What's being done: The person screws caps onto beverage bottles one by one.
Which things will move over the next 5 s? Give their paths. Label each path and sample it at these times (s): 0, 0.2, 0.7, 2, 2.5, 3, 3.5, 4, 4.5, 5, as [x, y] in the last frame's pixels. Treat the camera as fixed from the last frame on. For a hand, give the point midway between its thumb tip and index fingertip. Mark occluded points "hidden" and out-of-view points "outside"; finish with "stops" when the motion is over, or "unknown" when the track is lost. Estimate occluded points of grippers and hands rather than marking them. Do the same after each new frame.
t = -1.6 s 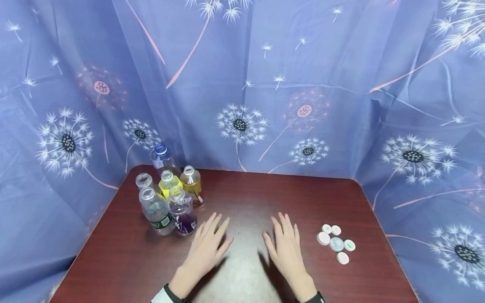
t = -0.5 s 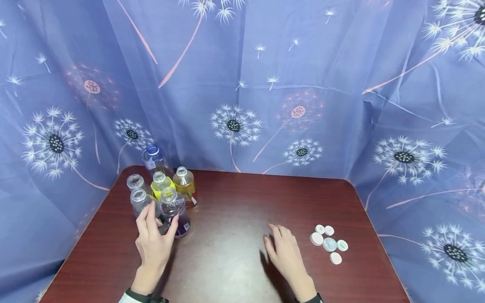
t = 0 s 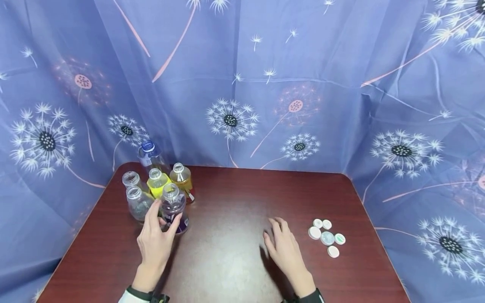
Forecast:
clear bottle with purple label: [175, 210] [174, 211] [185, 213] [234, 216] [241, 219] stops
translucent pale blue cap: [327, 238] [327, 238] [327, 238] [327, 238] [327, 238] [327, 238] [326, 236] [323, 216] [305, 199] [266, 192]
left hand: [171, 208] [170, 206] [184, 206] [237, 215] [244, 216] stops
right hand: [270, 226] [270, 226] [272, 226] [300, 229] [311, 229] [326, 235] [330, 235] [324, 215] [306, 199] [268, 192]

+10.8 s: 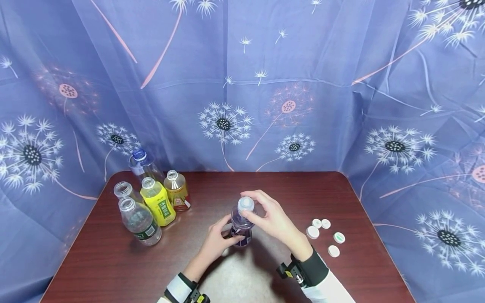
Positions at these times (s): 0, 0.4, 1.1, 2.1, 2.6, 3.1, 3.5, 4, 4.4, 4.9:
clear bottle with purple label: [242, 223] [243, 224] [242, 223] [242, 223] [243, 223] [243, 223] [243, 222] [246, 222] [261, 215] [283, 201]
translucent pale blue cap: [246, 205] [246, 205] [245, 205] [245, 205] [246, 205] [246, 205] [246, 205] [249, 204] [266, 196] [291, 183]
left hand: [244, 226] [244, 226] [244, 226] [244, 226] [245, 227] [244, 226] [244, 227] [243, 228] [238, 232] [237, 233]
right hand: [244, 204] [244, 204] [245, 204] [246, 205] [247, 205] [248, 217] [248, 215] [250, 214] [265, 207] [289, 194]

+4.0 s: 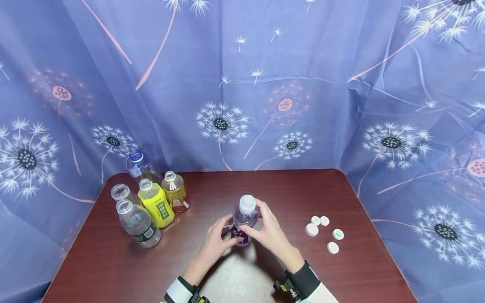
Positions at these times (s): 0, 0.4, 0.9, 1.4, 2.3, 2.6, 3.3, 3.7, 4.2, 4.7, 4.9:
clear bottle with purple label: [245, 221] [259, 214] [281, 200] [300, 189] [318, 179] [323, 178] stops
translucent pale blue cap: [247, 203] [264, 195] [289, 181] [309, 170] [329, 160] [334, 159] stops
left hand: [242, 227] [237, 232] [236, 233] [236, 233] [234, 233] [232, 233] [232, 233] stops
right hand: [248, 214] [264, 206] [288, 193] [308, 181] [328, 171] [332, 169] [334, 170] [342, 172] [314, 188] [273, 211] [265, 217]

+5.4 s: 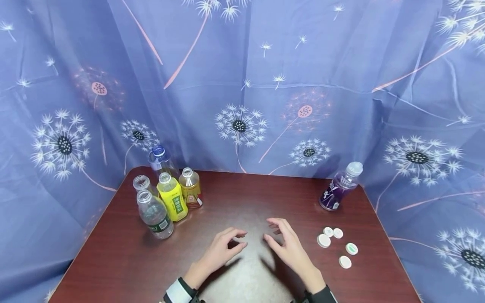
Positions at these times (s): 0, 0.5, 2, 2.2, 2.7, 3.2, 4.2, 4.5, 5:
clear bottle with green label: [155, 215] [155, 215] [160, 217] [165, 220] [183, 218] [208, 216] [234, 213] [240, 213] [245, 213]
left hand: [249, 239] [211, 221] [160, 214] [165, 216] [184, 217] [210, 214] [238, 209] [245, 208] [249, 208]
right hand: [269, 228] [270, 229] [280, 227] [280, 228] [279, 228] [280, 228] stops

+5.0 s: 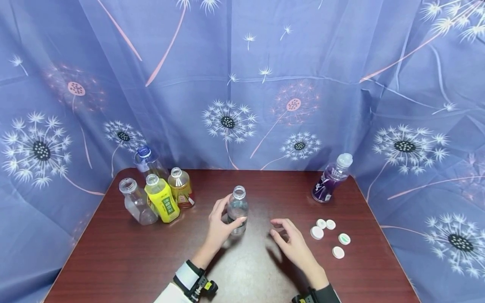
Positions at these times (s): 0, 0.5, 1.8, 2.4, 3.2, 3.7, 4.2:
white cap with green logo: [344, 239] [344, 239] hidden [342, 239] [322, 206] [294, 193] [263, 190]
right hand: [273, 228] [274, 228] [341, 224] [345, 237] [323, 205] [294, 193] [264, 189]

